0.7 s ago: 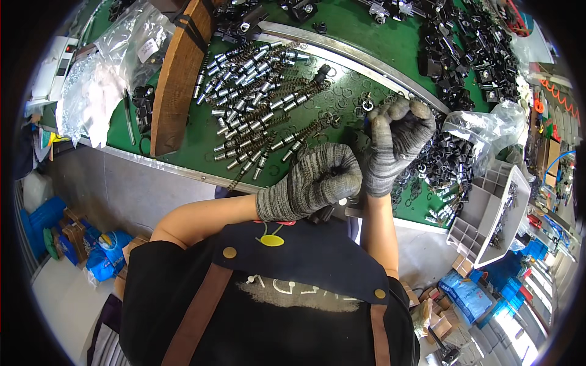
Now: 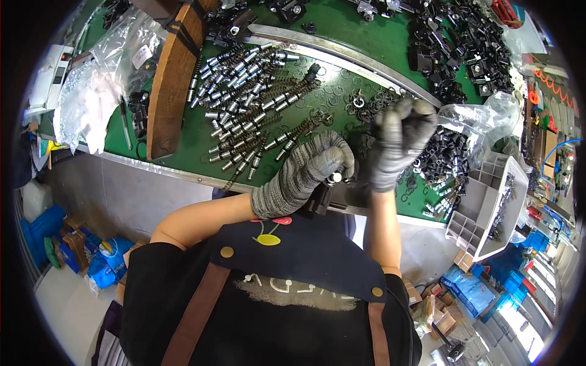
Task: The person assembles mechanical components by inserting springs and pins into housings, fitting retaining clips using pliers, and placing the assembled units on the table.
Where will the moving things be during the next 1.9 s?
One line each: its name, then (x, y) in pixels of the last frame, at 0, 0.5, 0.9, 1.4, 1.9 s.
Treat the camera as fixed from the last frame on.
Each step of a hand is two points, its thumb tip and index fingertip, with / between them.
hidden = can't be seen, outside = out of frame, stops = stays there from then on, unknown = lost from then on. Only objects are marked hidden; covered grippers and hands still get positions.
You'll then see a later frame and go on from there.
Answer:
pliers with blue grips: (365, 146) (369, 191) (377, 157) (383, 128) (386, 108)
left hand: (341, 159)/(348, 168) (347, 169)/(354, 163) (344, 182)/(353, 157) (347, 185)/(354, 158) (329, 158)/(341, 150)
right hand: (389, 118)/(427, 106) (441, 226)/(448, 139) (402, 227)/(416, 166) (351, 118)/(365, 88) (346, 116)/(347, 102)

